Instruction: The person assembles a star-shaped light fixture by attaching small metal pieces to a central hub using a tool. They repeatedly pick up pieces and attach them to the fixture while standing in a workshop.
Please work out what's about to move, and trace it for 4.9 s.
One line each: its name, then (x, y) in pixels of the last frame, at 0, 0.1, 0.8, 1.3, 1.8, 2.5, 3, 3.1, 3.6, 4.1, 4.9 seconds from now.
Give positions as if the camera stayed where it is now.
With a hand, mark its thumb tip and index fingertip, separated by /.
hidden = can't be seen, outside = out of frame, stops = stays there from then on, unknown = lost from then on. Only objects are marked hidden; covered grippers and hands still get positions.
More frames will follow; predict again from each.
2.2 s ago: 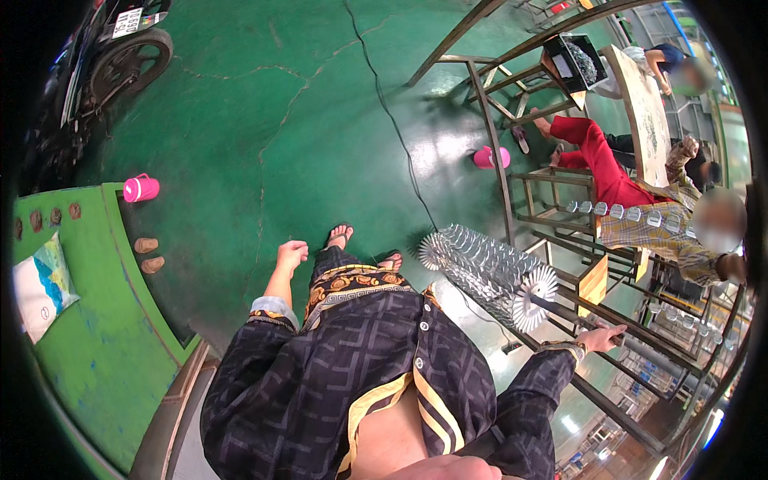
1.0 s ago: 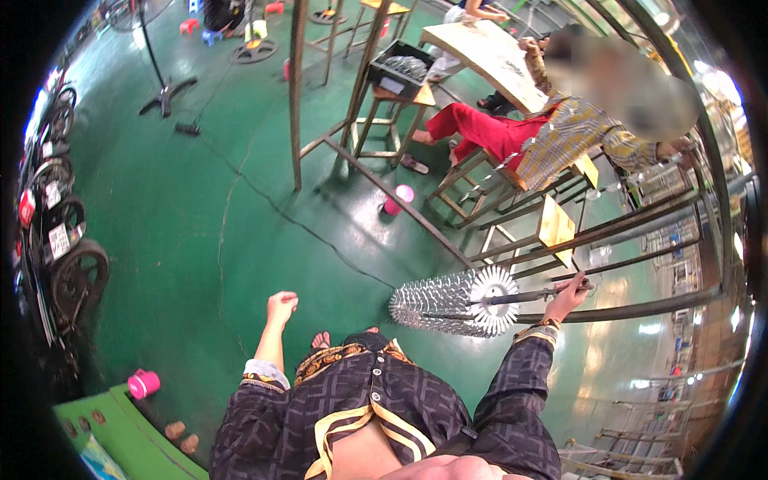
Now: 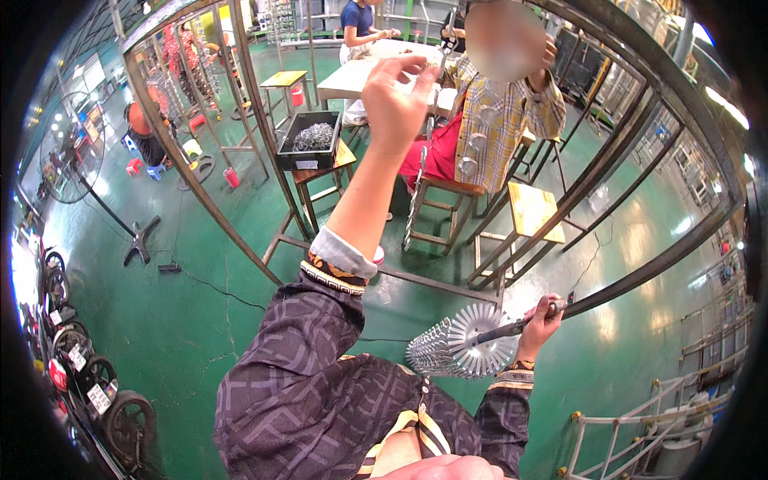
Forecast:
metal rack with star-shaped discs: (468, 342) (468, 341) (473, 337) (477, 337) (478, 337) (478, 341) (480, 339) (481, 339) (480, 337) (479, 333) (478, 313)
string of linked metal buckles: (422, 162) (422, 162) (422, 162) (422, 162) (415, 157) (425, 140) (418, 148) (420, 150) (431, 175) (424, 277) (435, 344)
left hand: (431, 73)/(420, 65) (417, 77)/(409, 70) (397, 236)/(395, 206) (407, 217)/(402, 182) (424, 182)/(416, 136) (454, 44)/(431, 5) outside outside (471, 54)/(466, 50) (435, 252)/(433, 246) (432, 346)/(435, 344)
right hand: (543, 298)/(546, 298) (544, 299)/(547, 299) (543, 301)/(547, 302) (547, 299)/(549, 300) (545, 299)/(547, 300) (544, 301)/(547, 301) (544, 299)/(547, 300) (545, 300)/(546, 301) (545, 300)/(549, 299) (547, 297)/(550, 301) (548, 314)/(546, 312)

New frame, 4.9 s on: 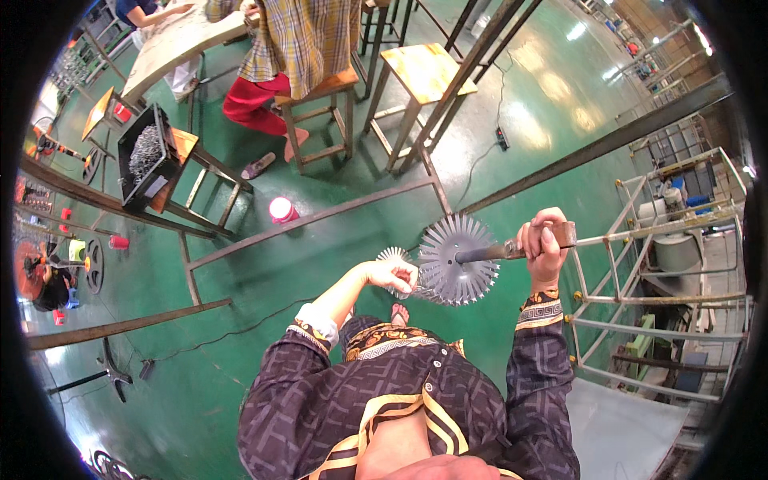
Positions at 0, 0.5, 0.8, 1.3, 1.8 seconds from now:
metal rack with star-shaped discs: (452, 262) (449, 249) (450, 253) (443, 286) (426, 331)
left hand: (409, 294)/(411, 288) (410, 296)/(419, 290) (415, 287)/(419, 280) (304, 326)/(302, 318) (335, 353)/(330, 347)
right hand: (543, 228)/(538, 223) (546, 241)/(536, 231) (544, 239)/(535, 235) (532, 217)/(523, 225) (547, 215)/(536, 229)

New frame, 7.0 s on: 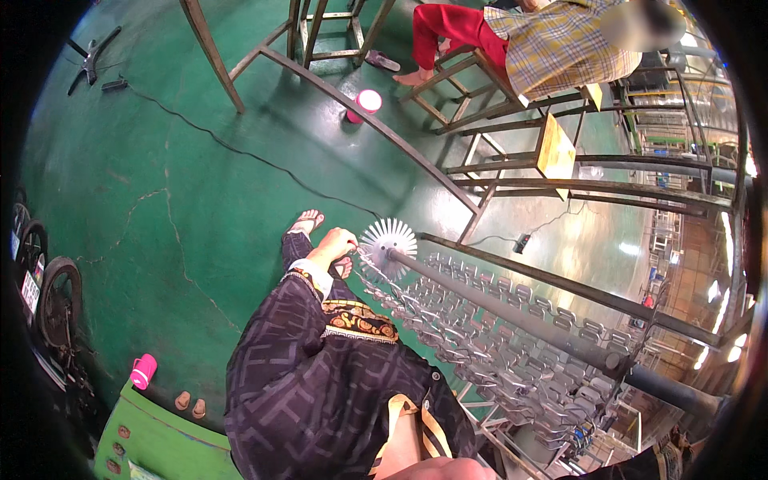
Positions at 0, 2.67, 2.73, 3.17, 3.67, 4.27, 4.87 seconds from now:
metal rack with star-shaped discs: hidden (566, 278) (557, 276) (576, 315) (550, 345) (550, 354) (564, 349)
small metal buckle: (358, 250) (374, 227) (377, 215) (491, 108) hidden hidden hidden
left hand: (355, 246)/(355, 243) (372, 226)/(372, 223) (375, 217)/(376, 215) (486, 104)/(487, 100) unknown

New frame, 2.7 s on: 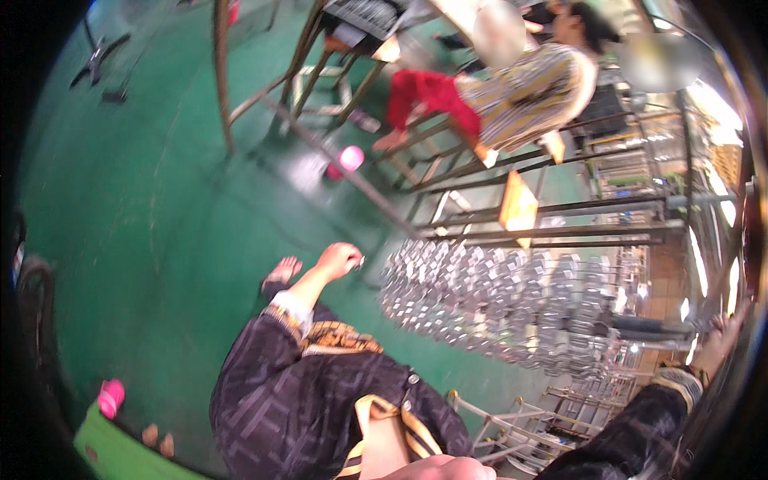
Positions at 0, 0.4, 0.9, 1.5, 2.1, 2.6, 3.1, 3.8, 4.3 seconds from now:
metal rack with star-shaped discs: (522, 306) (541, 323) (522, 349) (523, 355) (535, 345) (533, 343) (523, 326) (526, 295) (534, 313)
small metal buckle: (360, 260) (462, 165) (647, 40) hidden hidden hidden hidden hidden hidden
left hand: (358, 262)/(359, 260) (458, 162)/(459, 158) (647, 25)/(643, 19) unknown
right hand: (730, 313)/(734, 301) (725, 335)/(707, 344) (687, 365)/(675, 360) (666, 373)/(657, 368) (659, 356)/(644, 359) (652, 345)/(636, 355) (639, 340)/(622, 349) (624, 339)/(608, 343) (626, 335)/(612, 338)

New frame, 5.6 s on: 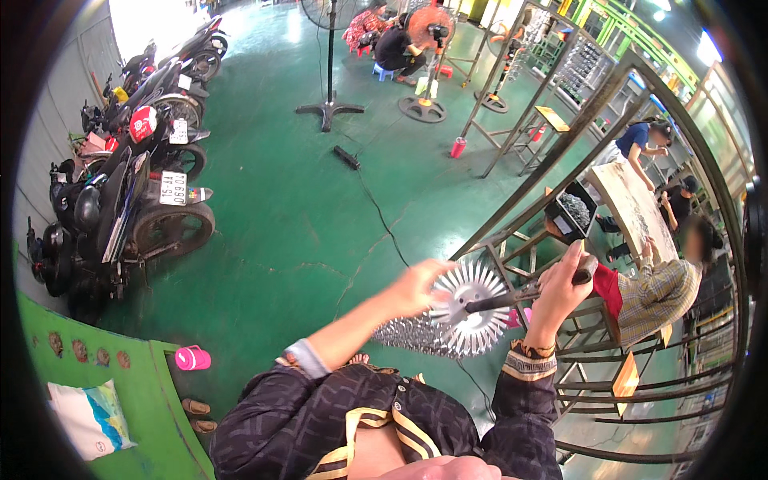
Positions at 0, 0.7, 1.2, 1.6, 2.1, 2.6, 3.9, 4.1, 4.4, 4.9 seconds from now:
metal rack with star-shaped discs: (456, 316) (426, 172) (454, 124) (478, 109) (508, 102) (534, 102) (581, 115) (581, 116) (579, 121) (581, 122)
left hand: (445, 296)/(454, 268) (302, 360)/(301, 361) (296, 252)/(296, 252) (326, 161)/(325, 162) (375, 166)/(374, 167) (423, 127)/(420, 128) (544, 130)/(544, 131) (549, 129)/(548, 130) (564, 98)/(564, 97) (550, 20)/(548, 17)
right hand: (578, 246)/(567, 260) (493, 95)/(491, 109) (513, 78)/(510, 88) (538, 83)/(534, 89) (552, 86)/(549, 92) (572, 94)/(569, 99) (599, 114)/(597, 117) stops

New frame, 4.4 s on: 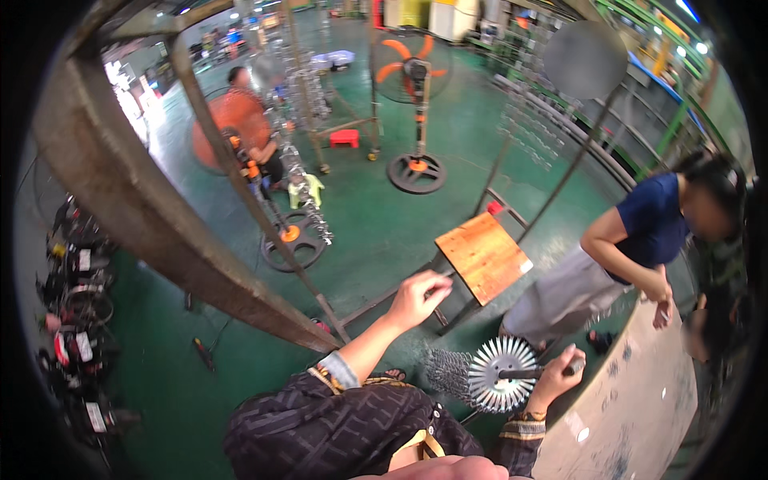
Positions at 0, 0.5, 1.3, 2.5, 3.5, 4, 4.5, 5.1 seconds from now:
metal rack with star-shaped discs: (487, 374) (495, 373) (502, 365) (506, 362) (516, 359) (519, 356) (523, 357) (540, 383)
string of linked metal buckles: (298, 180) (279, 164) (259, 147) (324, 169) (465, 377) (444, 384) (453, 384) hidden
left hand: (445, 292)/(445, 286) (245, 19)/(226, 20) outside (289, 33)/(286, 27) (458, 366)/(463, 363) (455, 388)/(459, 387) (461, 385)/(470, 382) (493, 379)/(502, 380)
right hand: (571, 347)/(563, 354) (572, 337)/(564, 345) (566, 343)/(562, 350) (568, 340)/(565, 346) (571, 358)/(569, 356) (565, 377)/(562, 370) (561, 380)/(560, 373) (557, 359)/(560, 356)

